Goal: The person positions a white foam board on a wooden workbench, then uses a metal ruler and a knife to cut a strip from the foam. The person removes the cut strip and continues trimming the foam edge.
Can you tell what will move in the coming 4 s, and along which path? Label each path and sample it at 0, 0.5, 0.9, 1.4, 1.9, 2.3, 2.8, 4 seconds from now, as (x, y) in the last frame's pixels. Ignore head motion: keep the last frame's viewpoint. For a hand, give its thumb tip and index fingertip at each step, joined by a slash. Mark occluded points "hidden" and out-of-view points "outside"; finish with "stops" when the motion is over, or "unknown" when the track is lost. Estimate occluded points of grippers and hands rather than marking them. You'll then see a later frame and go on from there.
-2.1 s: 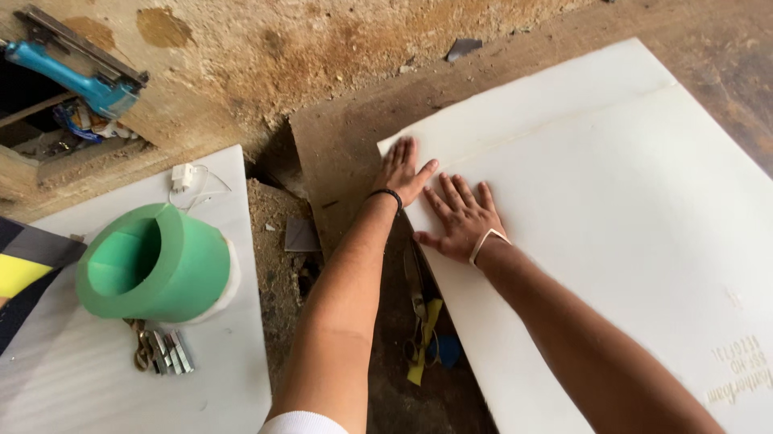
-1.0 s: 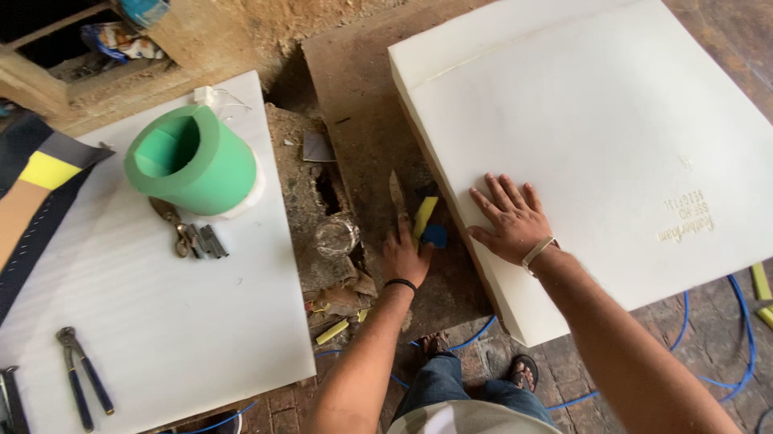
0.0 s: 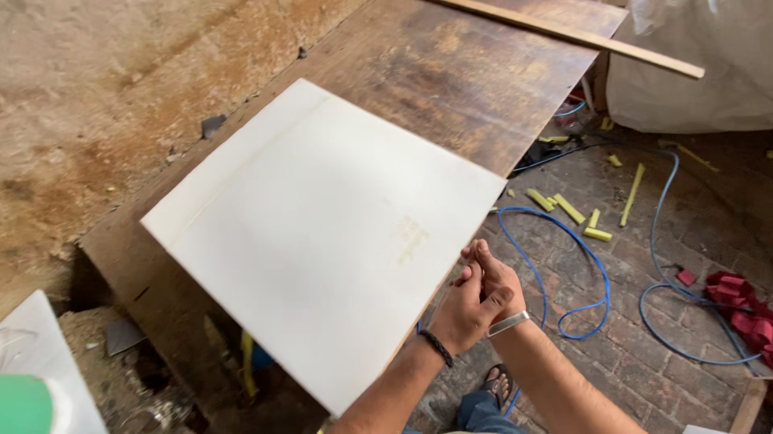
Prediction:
left hand: (510, 287)/(473, 239) (671, 229)/(607, 198) (730, 201)/(692, 184) outside outside outside (680, 195)/(678, 195) (483, 181)/(456, 187)
right hand: (482, 241)/(465, 255) (616, 191)/(598, 203) (721, 159)/(690, 164) outside outside outside (771, 194)/(739, 197) (536, 96)/(543, 78)

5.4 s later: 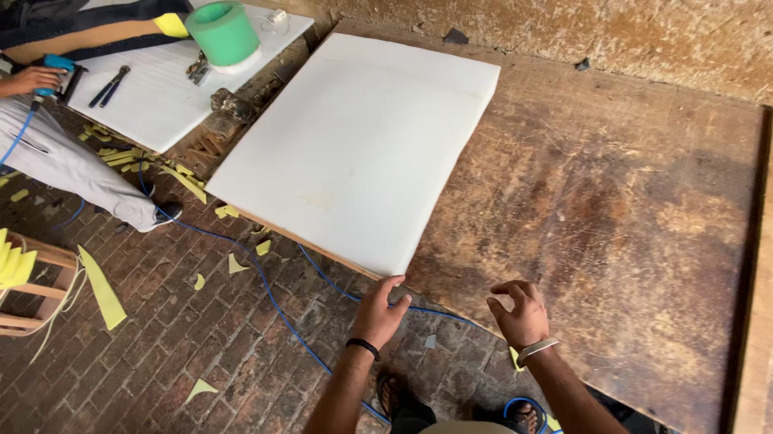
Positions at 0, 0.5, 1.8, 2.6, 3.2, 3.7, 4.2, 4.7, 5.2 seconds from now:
green foam cylinder: (222, 34) (222, 34) (222, 34) (222, 34) (222, 34) (222, 34) (222, 34) (227, 22) (217, 11)
left hand: (408, 297)/(402, 278) (331, 277)/(328, 259) (302, 142)/(301, 116) (292, 145)/(294, 119) (262, 136)/(269, 132) (227, 122)/(232, 122) (250, 45)/(242, 17) (232, 55)/(229, 36) (255, 109)/(270, 106)
right hand: (489, 300)/(494, 291) (380, 272)/(394, 247) (342, 143)/(379, 120) (343, 155)/(379, 132) (343, 139)/(385, 131) (276, 89)/(306, 74) (282, 98)/(306, 78) (292, 102)/(316, 83) (285, 105)/(296, 92)

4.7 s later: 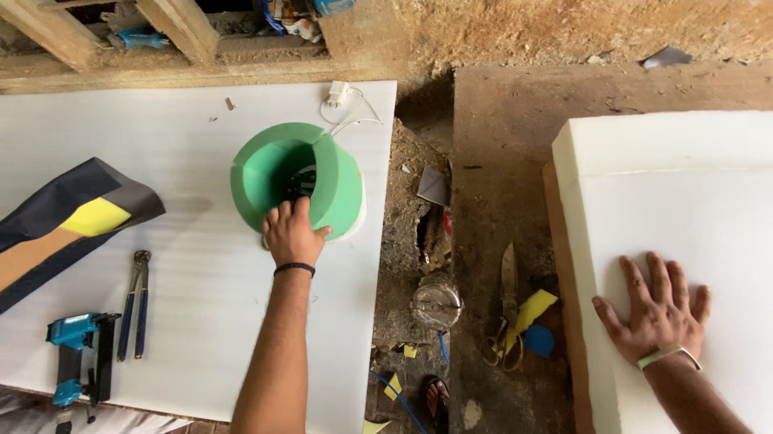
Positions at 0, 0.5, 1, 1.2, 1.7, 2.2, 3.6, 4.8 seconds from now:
white foam board: (682, 271) (747, 316) outside outside outside outside outside outside
long flat metal blade: hidden hidden (551, 295) (543, 287) (570, 305) (534, 300) outside outside
green foam cylinder: (296, 181) (313, 172) stops
left hand: (326, 229)/(308, 202) (557, 351)/(546, 318) (615, 398)/(605, 380) (554, 365)/(547, 341) (514, 340)/(512, 314) (483, 320)/(481, 325) outside outside
right hand: (595, 300)/(627, 256) (594, 314)/(579, 276) outside outside (682, 297)/(671, 268) (684, 391)/(698, 341) outside outside

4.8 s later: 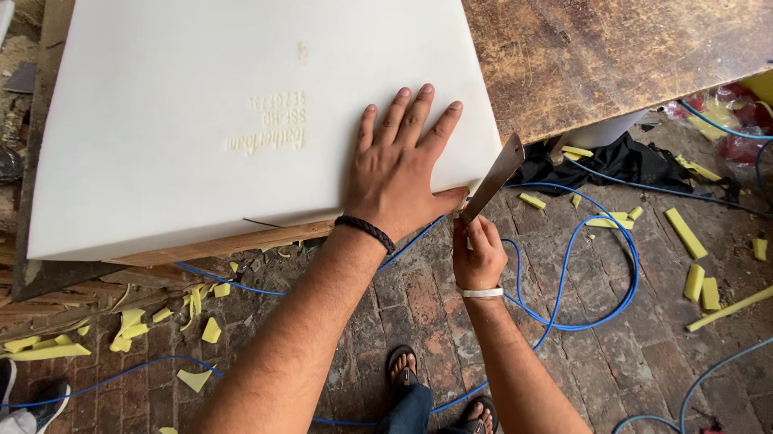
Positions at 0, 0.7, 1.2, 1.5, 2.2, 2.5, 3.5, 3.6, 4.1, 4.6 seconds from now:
white foam board: (260, 102) (265, 110) (269, 104) (268, 99) (260, 72) (266, 46) (368, 64) (384, 40) outside outside
long flat metal blade: (493, 181) (482, 184) (483, 188) (486, 187) (473, 251) (614, 167) (638, 61) (581, 97) (656, 135) (621, 196)
left hand: (465, 198)/(455, 102) (469, 201)/(454, 107) (471, 195)/(456, 106) (470, 194)/(457, 107) (461, 203)/(461, 107) (448, 215)/(462, 148) (350, 315)/(386, 289) (280, 251)/(322, 252) (451, 178)/(443, 136) (592, 180)/(565, 135)
right hand: (459, 225)/(465, 208) (457, 228)/(465, 209) (459, 226)/(465, 207) (457, 226)/(462, 207) (463, 293)/(472, 278) (547, 245)/(548, 239) (524, 164)/(540, 177) (483, 186)/(500, 204) (634, 256)/(638, 242) (620, 215)/(612, 200)

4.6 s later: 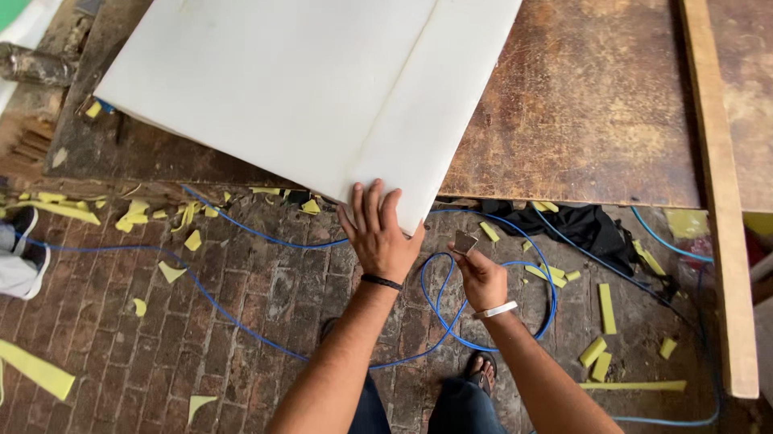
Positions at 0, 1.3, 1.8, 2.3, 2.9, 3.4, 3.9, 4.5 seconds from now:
white foam board: (326, 72) (372, 146) (366, 144) (359, 147) (354, 141) (342, 133) (340, 124) (295, 69)
long flat metal blade: (464, 245) (383, 256) (394, 240) (388, 258) (383, 247) (382, 255) (384, 244) (572, 242)
left hand: (423, 227)/(395, 192) (367, 274)/(350, 279) (372, 268)/(345, 275) (369, 268)/(346, 278) (367, 271)/(351, 277) (364, 269)/(349, 272) (365, 268)/(350, 270) (430, 277)/(414, 267)
right hand: (458, 258)/(457, 246) (377, 267)/(383, 267) (381, 269)/(381, 266) (379, 273)/(384, 272) (379, 274)/(384, 273) (377, 277)/(381, 271) (374, 272)/(379, 269) (561, 291)/(565, 286)

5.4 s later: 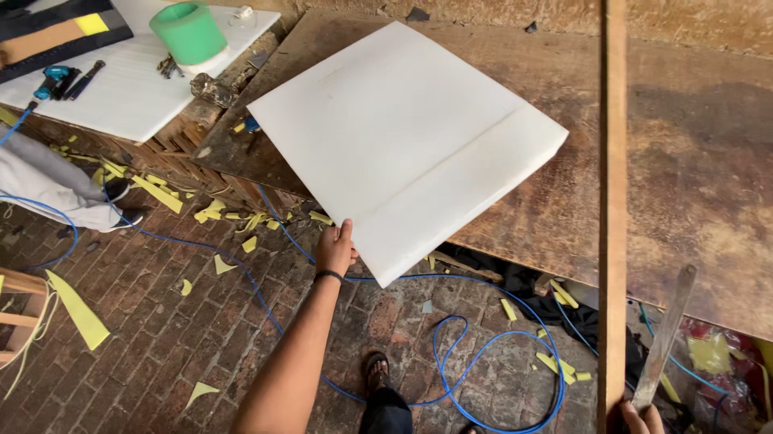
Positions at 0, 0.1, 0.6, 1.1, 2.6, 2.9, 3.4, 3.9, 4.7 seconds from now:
white foam board: (405, 145) (408, 141) (441, 180) (441, 166) stops
long flat metal blade: (664, 338) (636, 325) (562, 272) (567, 230) (422, 180) (551, 296) (584, 247) (655, 277) (664, 286)
long wooden straightedge: (614, 205) (569, 202) (417, 201) (417, 230) (348, 200) (352, 212) (377, 209) (376, 218) (373, 228)
left hand: (350, 221)/(353, 238) (343, 205)/(350, 226) (400, 259)/(408, 275) (307, 229)/(311, 233) (261, 146)/(270, 155) (259, 158)/(264, 158) (266, 149)/(274, 149) (257, 172)/(270, 175) (258, 189)/(266, 191)
right hand: (628, 385)/(625, 383) (607, 381)/(604, 376) (576, 342)/(577, 333) (594, 291)/(597, 294) (447, 242)/(442, 232) (515, 309)/(511, 318) (520, 292)/(513, 299) (565, 304)/(553, 310) (584, 317)/(570, 330)

